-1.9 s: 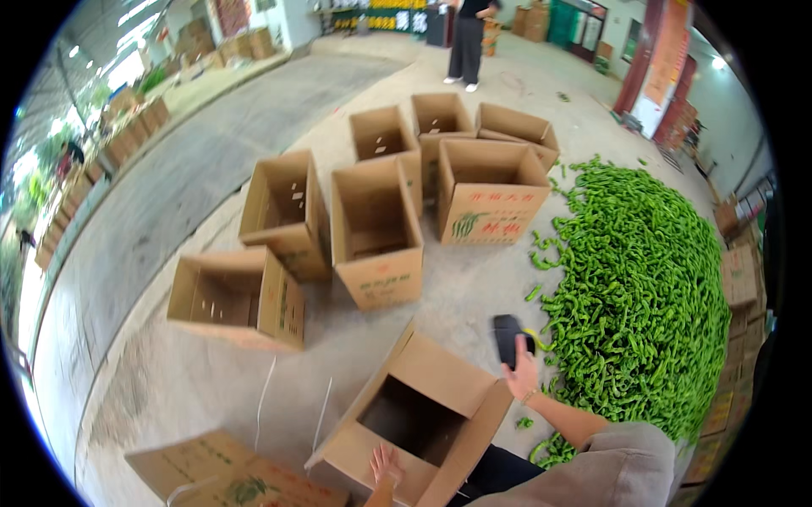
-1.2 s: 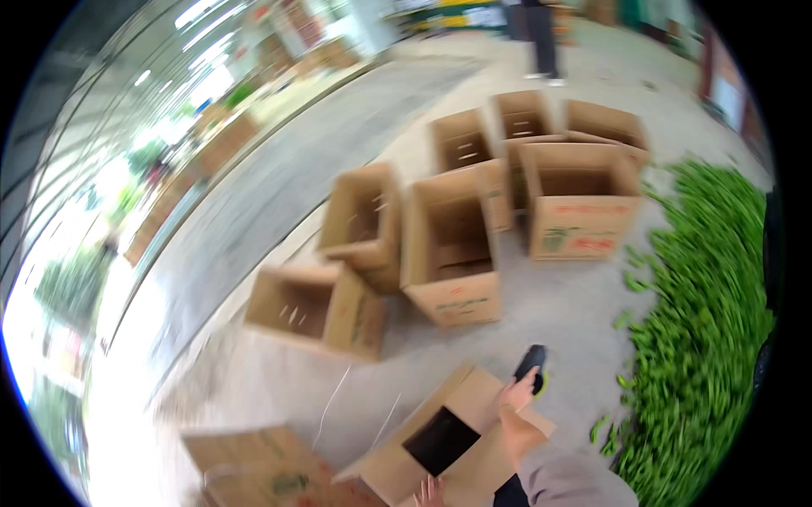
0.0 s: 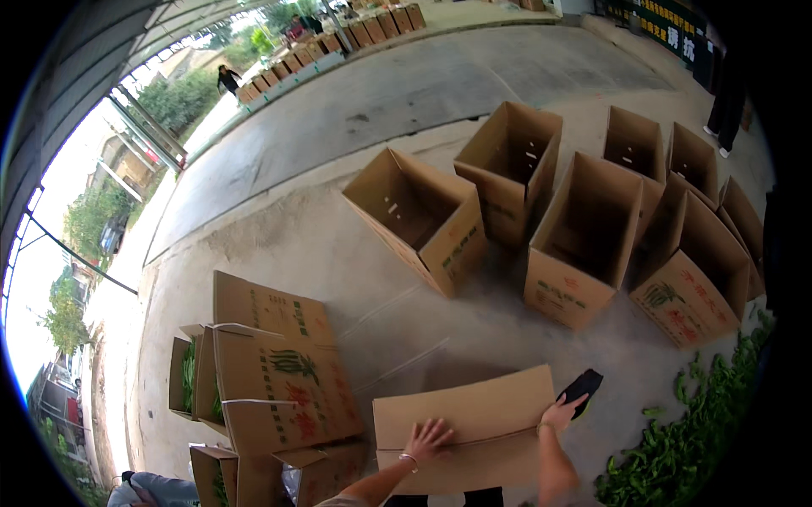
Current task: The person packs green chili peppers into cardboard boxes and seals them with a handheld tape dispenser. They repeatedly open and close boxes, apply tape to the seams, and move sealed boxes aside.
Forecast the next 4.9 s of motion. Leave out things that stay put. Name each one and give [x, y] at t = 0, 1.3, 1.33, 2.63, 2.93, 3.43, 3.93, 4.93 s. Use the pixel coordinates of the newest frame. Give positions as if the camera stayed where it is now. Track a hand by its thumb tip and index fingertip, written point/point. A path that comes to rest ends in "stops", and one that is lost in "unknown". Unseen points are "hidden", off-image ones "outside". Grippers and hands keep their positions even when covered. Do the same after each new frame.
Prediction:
black and yellow tape dispenser: [580, 392] [473, 411] [472, 411] [484, 503] outside [430, 453] [427, 448] [564, 411]
printed cardboard box: [466, 433] [472, 440] [470, 439] [473, 434] [468, 438] [468, 438] [467, 433] [516, 409]
left hand: [450, 453]/[451, 427] [469, 367]/[468, 366] [469, 374]/[468, 370] [451, 451]/[448, 420] [451, 486]/[453, 477] [347, 446]/[351, 448] [399, 435]/[414, 441] [491, 463]/[494, 433]
right hand: [566, 395]/[590, 393] [471, 419]/[480, 425] [469, 419]/[479, 425] [484, 492]/[488, 497] outside [439, 461]/[448, 449] [431, 454]/[442, 444] [557, 418]/[568, 415]

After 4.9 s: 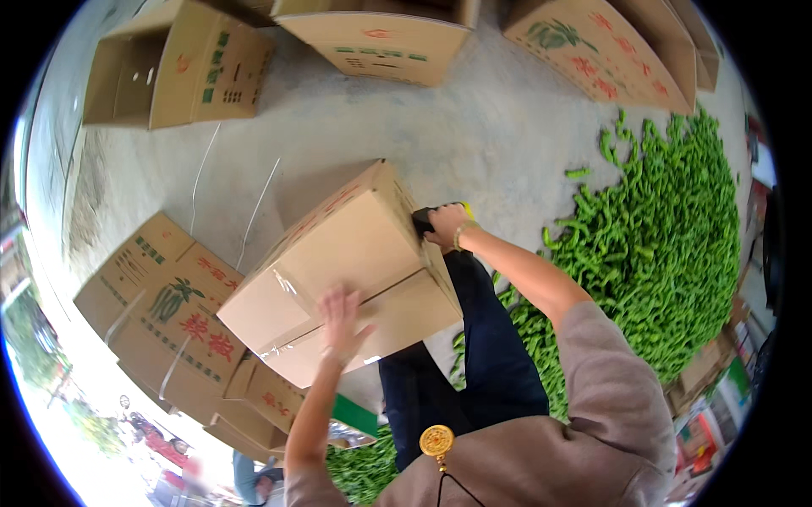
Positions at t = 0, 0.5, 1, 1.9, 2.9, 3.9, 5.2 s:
black and yellow tape dispenser: [438, 221] [556, 271] [533, 267] [371, 294] [461, 254] [496, 314] [508, 365]
printed cardboard box: [343, 279] [352, 279] [364, 282] [357, 232] [396, 222] [532, 250] [405, 324]
left hand: [371, 329]/[350, 294] [418, 276]/[397, 243] [371, 303]/[352, 291] [330, 260]/[350, 256] [335, 261]/[307, 230] [529, 243]/[523, 221] [347, 393]/[347, 389]
right hand: [431, 235]/[446, 224] [557, 273]/[561, 273] [545, 294]/[553, 264] [395, 317]/[403, 291] [477, 280]/[491, 263] [493, 299]/[494, 302] [497, 383]/[505, 374]

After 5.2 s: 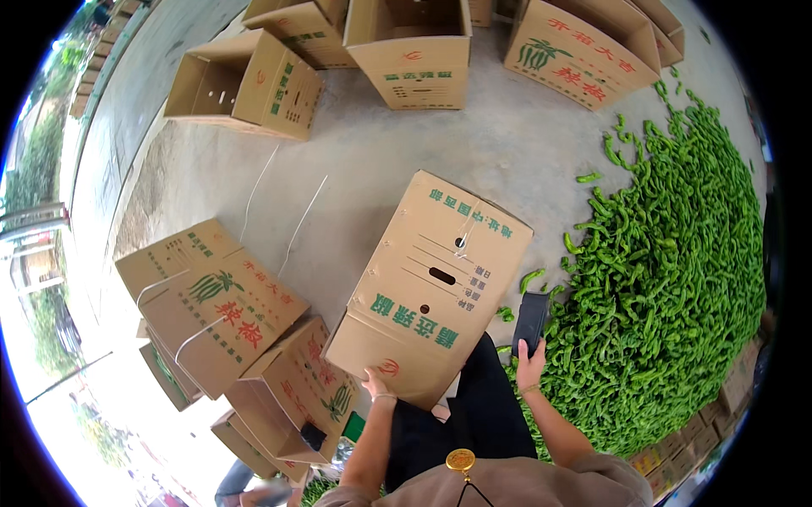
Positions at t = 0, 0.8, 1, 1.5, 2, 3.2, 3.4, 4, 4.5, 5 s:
black and yellow tape dispenser: [530, 324] [374, 353] [363, 328] [488, 407] [499, 409] [396, 221] [355, 253] [311, 363] [244, 325] [193, 252]
printed cardboard box: [429, 289] [376, 289] [376, 289] [417, 296] [437, 299] [160, 263] [339, 133] stops
printed cardboard box: [212, 302] [212, 302] [212, 302] [212, 302] [212, 302] [212, 302] [212, 302] [199, 295] [195, 284] [192, 267]
white plastic strap: [199, 335] [199, 335] [199, 335] [199, 335] [199, 335] [199, 335] [199, 335] [199, 335] [181, 310] [193, 300]
left hand: [366, 366]/[367, 370] [345, 304]/[348, 304] [344, 273]/[344, 270] [358, 297]/[365, 288] [348, 292]/[353, 291] [285, 255]/[259, 216] [275, 384]/[258, 372] [191, 360]/[172, 364] [181, 348]/[184, 348] [184, 341]/[190, 339]
right hand: [520, 342]/[529, 338] [377, 372]/[391, 360] [369, 343]/[382, 332] [482, 421]/[494, 411] [499, 423]/[511, 419] [406, 200]/[391, 203] [349, 240]/[357, 245] [297, 365]/[307, 338] [229, 322]/[229, 304] [182, 256]/[185, 250]

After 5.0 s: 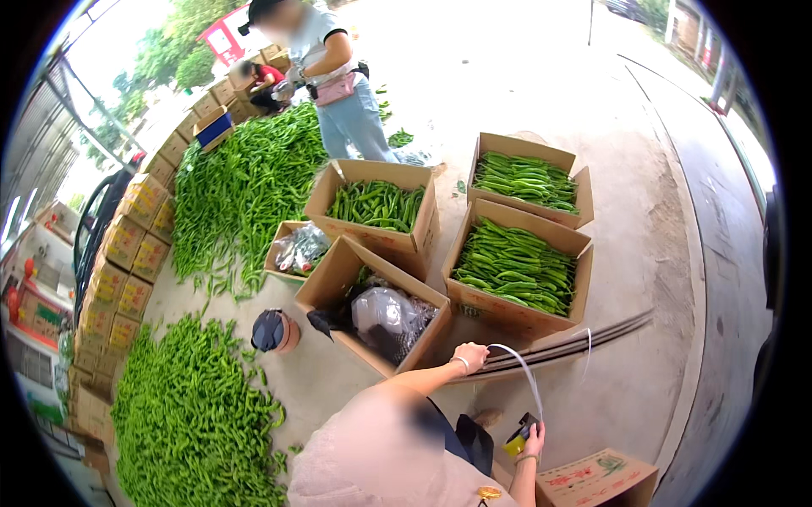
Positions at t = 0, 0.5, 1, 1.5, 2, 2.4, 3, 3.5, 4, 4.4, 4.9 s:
black and yellow tape dispenser: [521, 435] [550, 431] [555, 421] [553, 414] [567, 419] [555, 414] [551, 399] [548, 410] [509, 420] [494, 440] [582, 458]
printed cardboard box: [552, 355] [556, 396] [540, 392] [537, 391] [539, 401] [526, 396] [525, 382] [534, 394] [521, 388] [549, 384] [604, 390]
flattened printed cardboard box: [552, 340] [552, 375] [550, 373] [530, 377] [535, 385] [529, 369] [528, 335] stops
white plastic strap: [518, 361] [448, 322] [476, 278] [476, 278] [476, 278] [476, 278] [476, 278] [476, 278] [476, 278] [476, 278] hidden
white plastic strap: [589, 345] [589, 345] [586, 368] [572, 395] [521, 290] [521, 290] [521, 290] [521, 290] [521, 290] hidden hidden
left hand: [488, 353]/[484, 355] [480, 347]/[486, 359] [552, 367]/[549, 351] [586, 386]/[603, 372] [533, 403]/[534, 372] [545, 371]/[534, 353] [511, 394]/[523, 380] [519, 407]/[521, 388] [518, 404]/[521, 394] [531, 408]/[543, 395] [630, 399]/[630, 393]
right hand: [533, 424]/[539, 420] [562, 413]/[558, 410] [567, 407]/[562, 408] [557, 403]/[556, 399] [561, 403]/[559, 409] [559, 387]/[547, 394] [560, 370]/[543, 381] [549, 384]/[534, 394] [521, 396]/[512, 401] [528, 406]/[519, 412] [599, 425]/[585, 428]

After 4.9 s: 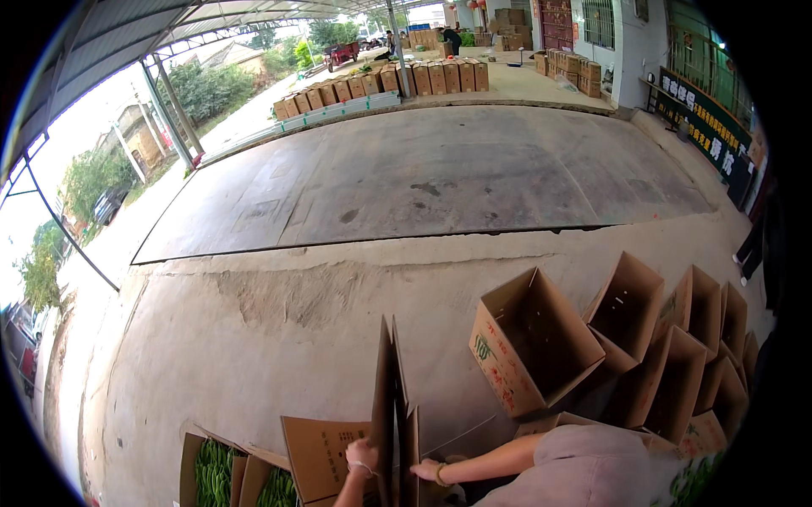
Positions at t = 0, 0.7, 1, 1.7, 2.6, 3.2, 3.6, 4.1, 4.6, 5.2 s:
black and yellow tape dispenser: [453, 464] [457, 325] [430, 313] [370, 238] [410, 220] [386, 245] [389, 252] [332, 277] [345, 296] [340, 291]
printed cardboard box: [395, 418] [364, 307] [360, 304] [344, 275] [356, 302] [342, 284] [354, 296] [354, 307] [344, 299] [353, 305]
left hand: [378, 445]/[374, 441] [277, 331]/[274, 324] [294, 319]/[292, 315] [337, 319]/[316, 322] [357, 329]/[345, 318] [321, 287]/[315, 282] [358, 310]/[347, 301] [356, 320]/[344, 314] [335, 295]/[341, 299] [335, 308]/[330, 310]
right hand: [411, 467]/[420, 471] [442, 307]/[444, 312] [414, 297]/[424, 303] [374, 240]/[375, 233] [405, 232]/[416, 214] [378, 254]/[391, 244] [383, 254]/[397, 250] [340, 278]/[342, 268] [348, 296]/[355, 296] [339, 288]/[346, 291]

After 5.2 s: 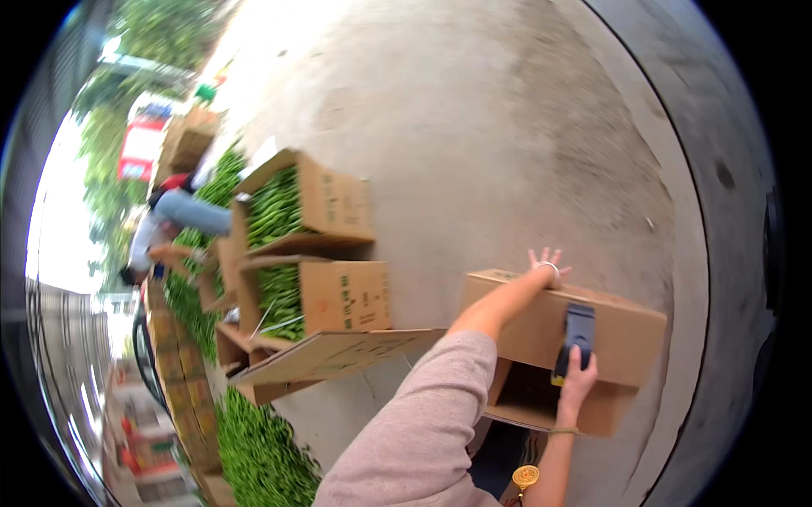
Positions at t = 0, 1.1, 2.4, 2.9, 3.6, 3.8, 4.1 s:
black and yellow tape dispenser: [576, 340] hidden [571, 307] [578, 325] [524, 422] [518, 464] [540, 461]
printed cardboard box: [558, 349] [459, 365] [524, 354] [560, 349] [564, 351] [549, 357] [552, 359]
left hand: [565, 284]/[565, 262] [403, 469]/[408, 465] [519, 426]/[512, 377] [543, 368]/[545, 317] [541, 355]/[548, 316] [532, 376]/[539, 354] [516, 425]/[525, 430]
right hand: [578, 346]/[578, 350] [451, 331]/[471, 323] [561, 301]/[570, 310] [579, 328]/[577, 337] [530, 407]/[530, 416] [523, 471]/[528, 478] [544, 482]/[562, 472]

